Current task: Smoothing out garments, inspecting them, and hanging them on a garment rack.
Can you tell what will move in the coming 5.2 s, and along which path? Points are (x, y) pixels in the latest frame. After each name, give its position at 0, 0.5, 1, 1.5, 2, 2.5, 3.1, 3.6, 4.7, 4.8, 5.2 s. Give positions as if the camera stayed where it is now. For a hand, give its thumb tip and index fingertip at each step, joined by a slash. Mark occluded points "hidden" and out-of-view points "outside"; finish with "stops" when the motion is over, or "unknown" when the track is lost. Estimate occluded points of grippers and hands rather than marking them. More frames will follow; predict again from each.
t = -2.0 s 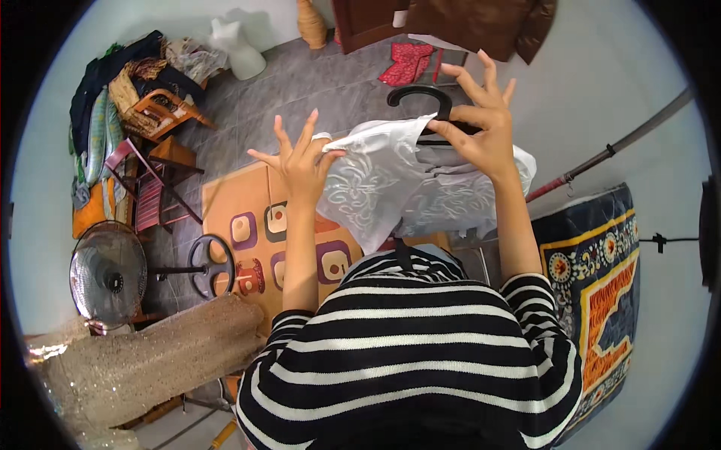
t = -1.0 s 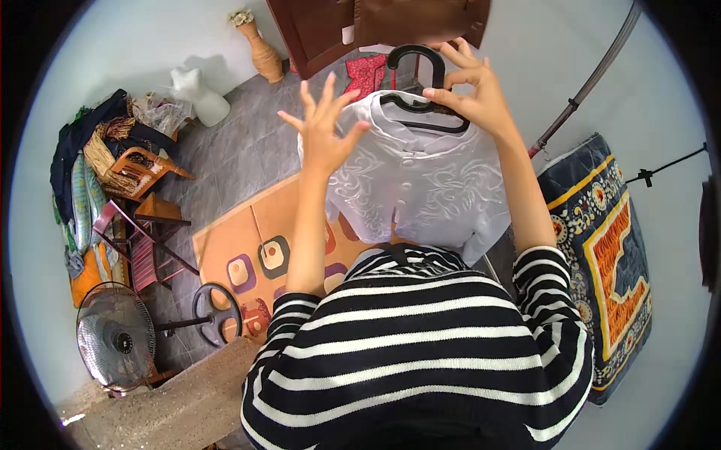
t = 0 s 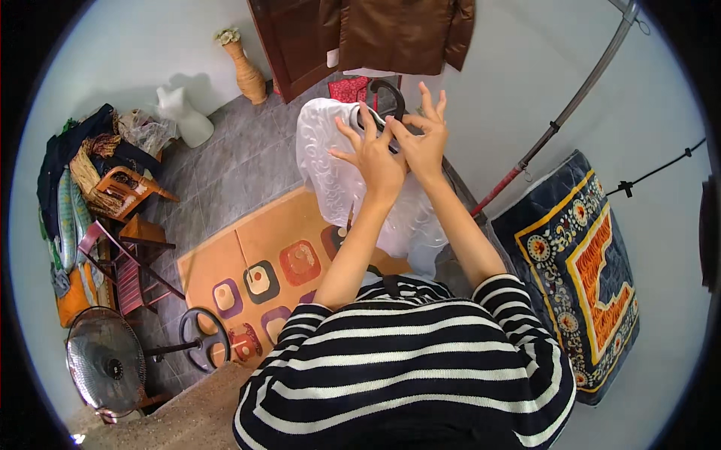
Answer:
white embroidered jacket: (389, 191) (367, 203) (364, 148) (387, 61) (397, 2) outside outside outside (404, 15) (398, 9) (401, 21)
black plastic hanger: (395, 121) (365, 143) (362, 83) (390, 24) outside outside outside hidden hidden hidden hidden
left hand: (404, 144)/(395, 125) (359, 168)/(354, 156) (354, 99)/(350, 99) (379, 22)/(379, 24) outside outside outside outside (377, 44)/(385, 28) (387, 38)/(394, 22) (373, 57)/(382, 41)
right hand: (387, 126)/(394, 127) (355, 152)/(361, 147) (362, 87)/(363, 75) (388, 35)/(390, 23) outside outside outside outside (434, 39)/(447, 34) (414, 30)/(429, 23) (426, 62)/(441, 64)

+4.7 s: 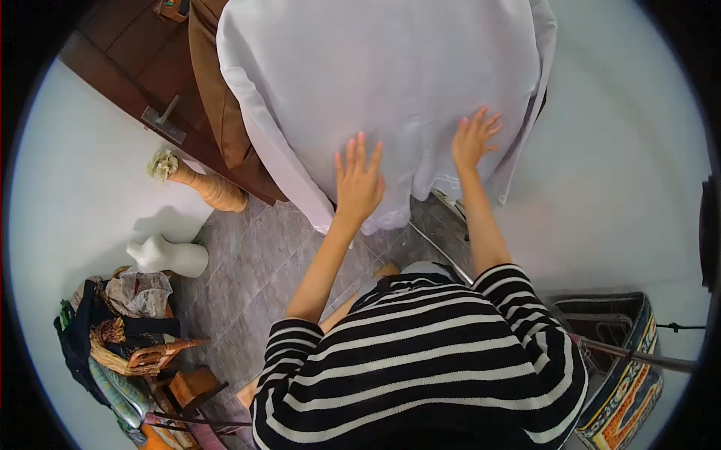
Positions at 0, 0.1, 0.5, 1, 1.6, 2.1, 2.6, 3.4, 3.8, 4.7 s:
white embroidered jacket: (394, 90) (385, 87) (387, 88) (388, 76) (378, 73) (382, 77) (376, 71) (384, 73) (370, 79) (398, 74)
left hand: (373, 174)/(376, 141) (387, 164)/(392, 133) (371, 188)/(376, 156) (370, 186)/(372, 158) (345, 73)/(330, 36) (362, 68)/(350, 32) (430, 82)/(420, 39) (517, 73)/(518, 29) (509, 69)/(510, 33) (379, 118)/(367, 84)
right hand: (456, 118)/(474, 101) (424, 119)/(447, 99) (445, 148)/(465, 140) (442, 147)/(457, 133) (419, 26)/outside (402, 42)/(395, 12) (487, 45)/(498, 20) (563, 61)/(569, 52) (518, 70)/(545, 44) (438, 68)/(447, 42)

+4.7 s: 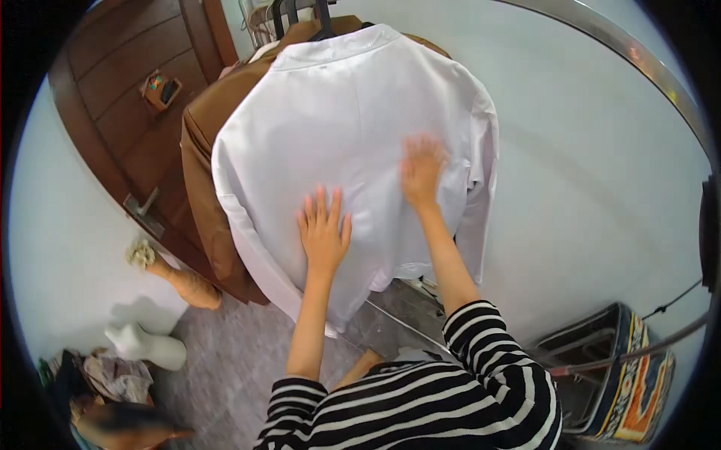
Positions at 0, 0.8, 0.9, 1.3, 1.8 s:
white embroidered jacket: (358, 169) (371, 156) stops
left hand: (349, 220)/(337, 190) (451, 318)/(460, 295) (474, 342)/(487, 320) outside/(558, 441) unknown
right hand: (395, 166)/(401, 141) (454, 318)/(467, 296) (476, 343)/(491, 323) outside/(559, 444) outside

